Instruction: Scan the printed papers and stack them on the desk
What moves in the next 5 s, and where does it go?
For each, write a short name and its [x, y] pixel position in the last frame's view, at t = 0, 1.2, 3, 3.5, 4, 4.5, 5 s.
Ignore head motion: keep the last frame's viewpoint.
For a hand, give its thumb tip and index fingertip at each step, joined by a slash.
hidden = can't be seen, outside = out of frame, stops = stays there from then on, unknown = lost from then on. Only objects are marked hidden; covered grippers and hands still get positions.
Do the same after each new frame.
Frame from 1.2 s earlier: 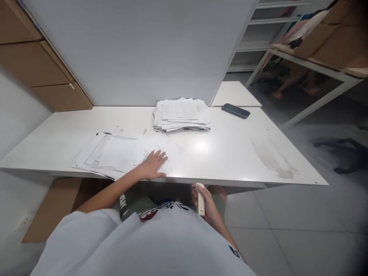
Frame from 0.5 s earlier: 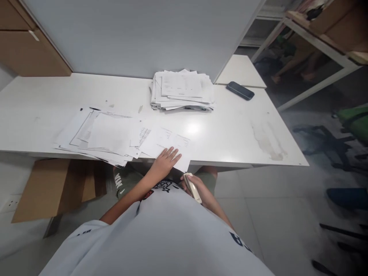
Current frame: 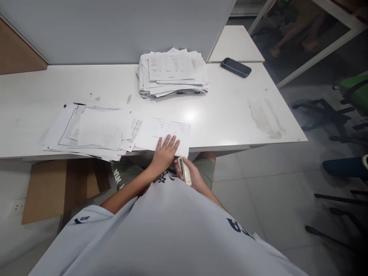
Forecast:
cream stapler: [185, 171] [182, 168] [193, 70] [178, 90] [201, 101] [172, 182] [178, 171]
white sheet with faint small print: [164, 136] [166, 137] [177, 29] [155, 70] [174, 73] stops
blank white sheet: [102, 127] [102, 127] [102, 127] [102, 127] [102, 127] [134, 138] [160, 133]
right hand: [184, 157]/[177, 163] [181, 153]/[179, 161] [190, 59]/[184, 72] [172, 74]/[175, 81] [193, 90]/[203, 85] [162, 175]/[155, 161] [171, 164]/[168, 152]

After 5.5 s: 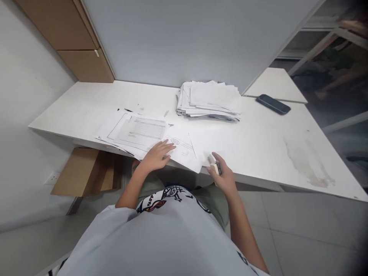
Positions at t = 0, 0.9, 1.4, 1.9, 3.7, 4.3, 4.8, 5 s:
cream stapler: [216, 165] [207, 171] [202, 176] [205, 175] [232, 181] [214, 182] [196, 183] [196, 183]
blank white sheet: [212, 148] [202, 146] [212, 149] [211, 147] [218, 143] [197, 141] [193, 155] [194, 158]
printed sheet with QR code: [183, 151] [180, 138] hidden hidden hidden [224, 149] stops
left hand: [171, 157]/[178, 149] [180, 165]/[186, 159] [187, 164]/[200, 157] [193, 167]/[199, 161] [210, 121]/[203, 122] [187, 134]/[181, 125] [179, 142]/[179, 138] [179, 146]/[180, 142]
right hand: [208, 167]/[213, 154] [202, 171]/[206, 156] [199, 173]/[205, 159] [201, 174]/[206, 159] [226, 173]/[239, 162] [217, 175]/[216, 172] [200, 172]/[194, 174] [198, 171]/[193, 175]

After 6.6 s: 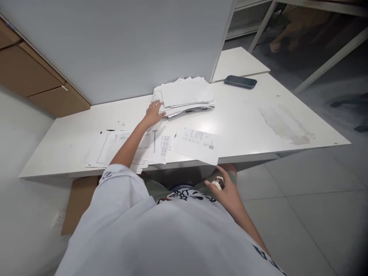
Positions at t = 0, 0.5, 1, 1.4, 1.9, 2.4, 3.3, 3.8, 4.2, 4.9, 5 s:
cream stapler: [218, 184] [238, 168] [219, 175] [225, 172] [226, 176] [218, 180] [220, 183] [211, 191] [200, 179] stops
printed sheet with QR code: [195, 144] [195, 144] [195, 144] [205, 149] [216, 154] [227, 159] hidden hidden hidden hidden [199, 163]
sheet with pale gray table: [140, 146] [128, 154] [193, 147] [212, 145] [215, 144] [211, 140] [199, 148] [192, 150] stops
left hand: [165, 113]/[163, 104] [149, 157]/[148, 150] [211, 164]/[212, 150] [196, 171]/[203, 163] [199, 164]/[204, 153] [198, 158]/[202, 145] [195, 164]/[194, 151] [193, 167]/[199, 155] stops
right hand: [207, 179]/[214, 165] [225, 166]/[229, 159] [209, 174]/[213, 159] [214, 170]/[224, 155] [215, 172]/[226, 158] [209, 173]/[226, 163] [215, 170]/[217, 166] [209, 184]/[205, 188] [198, 173]/[196, 177] stops

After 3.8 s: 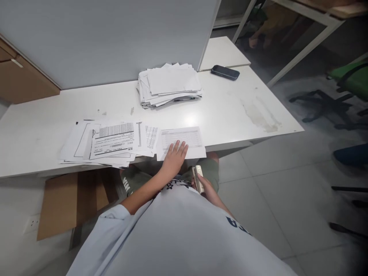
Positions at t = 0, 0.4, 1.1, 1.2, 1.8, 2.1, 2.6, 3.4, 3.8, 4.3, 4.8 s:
cream stapler: [198, 179] [188, 169] [188, 169] [187, 169] [186, 165] [192, 160] [210, 166] [173, 166] [171, 161] [193, 158] [182, 163]
sheet with pale gray table: [181, 141] [179, 142] [180, 140] [180, 140] [178, 142] [185, 139] [174, 64] [174, 83] stops
form with dense black print: [113, 141] [113, 141] [113, 141] [113, 141] [113, 141] [113, 141] [113, 141] [125, 152] [145, 145] [162, 142] [138, 144]
sheet with grid table: [151, 138] [151, 138] [151, 138] [151, 138] [151, 138] [151, 138] [151, 138] [151, 138] [164, 140] [165, 138] [166, 136]
left hand: [181, 158]/[187, 146] [180, 157]/[185, 145] [181, 156]/[184, 144] [180, 156]/[184, 145] [181, 158]/[185, 146] [183, 148]/[191, 138] [174, 86]/[179, 71] [129, 170]/[122, 160] [143, 162]/[146, 153] [158, 155]/[157, 146] [133, 158]/[133, 150]
right hand: [196, 173]/[193, 177] [186, 163]/[184, 167] [187, 164]/[184, 167] [186, 165]/[184, 167] [185, 158]/[185, 165] [192, 154]/[190, 159] [210, 162]/[204, 163] [172, 173]/[167, 161] [171, 169]/[166, 157] [189, 164]/[186, 150] [183, 167]/[179, 148]

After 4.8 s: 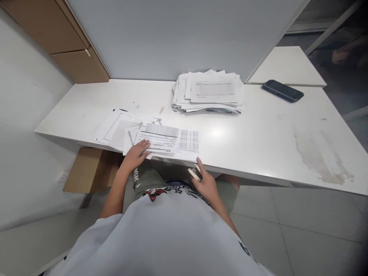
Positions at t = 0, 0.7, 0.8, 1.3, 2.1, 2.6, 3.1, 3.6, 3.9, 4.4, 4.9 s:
cream stapler: [195, 174] [210, 177] [213, 177] [221, 182] [216, 168] [214, 166] [212, 174] [209, 176] [203, 172] [206, 170] [212, 171]
form with dense black print: [158, 140] [175, 146] [177, 147] [191, 151] [186, 141] [187, 143] [191, 140] [190, 141] [190, 139] [194, 143] [214, 126]
sheet with grid table: [187, 143] [166, 138] stops
white sheet with outlined box: hidden [139, 127] [147, 119] [131, 131] stops
left hand: [150, 152]/[152, 144] [126, 136]/[129, 133] [135, 139]/[138, 135] [177, 164]/[182, 165] [182, 166]/[188, 156] [174, 165]/[182, 163] [185, 156]/[197, 148] [193, 152]/[199, 147] [193, 155]/[202, 149] [195, 158]/[206, 153] [195, 125]/[210, 120]
right hand: [195, 178]/[197, 158] [202, 178]/[209, 165] [203, 178]/[211, 165] [214, 180]/[219, 164] [211, 167]/[216, 154] [209, 164]/[215, 153] [209, 172]/[210, 157] [207, 171]/[206, 168] [205, 163]/[197, 164] [208, 161]/[200, 167] [215, 164]/[209, 161]

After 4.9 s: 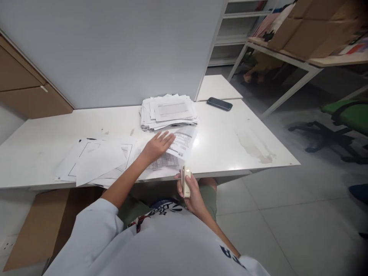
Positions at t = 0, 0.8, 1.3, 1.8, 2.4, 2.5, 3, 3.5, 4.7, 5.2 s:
cream stapler: [186, 182] [201, 203] [184, 192] [184, 193] [194, 199] [193, 196] [184, 190] [183, 191] [179, 194] [177, 196]
form with dense black print: [178, 142] [173, 109] [169, 111] stops
white sheet with outlined box: [100, 163] [100, 163] [100, 165] [137, 156] [159, 162] [162, 161] [159, 162] [161, 162] [156, 161] [161, 169]
left hand: [164, 144]/[175, 138] [157, 129]/[161, 118] [107, 173]/[105, 166] [131, 142]/[140, 138] [157, 150]/[160, 143] [160, 163]/[161, 150] [159, 179]/[164, 172] [162, 179]/[167, 171] [157, 169]/[160, 166] [163, 185]/[167, 183]
right hand: [186, 175]/[182, 174] [198, 195]/[201, 198] [180, 197]/[182, 178] [181, 196]/[183, 179] [191, 201]/[195, 189] [188, 199]/[193, 187] [179, 192]/[183, 181] [178, 194]/[181, 185] [176, 186]/[170, 186] [176, 186]/[170, 191]

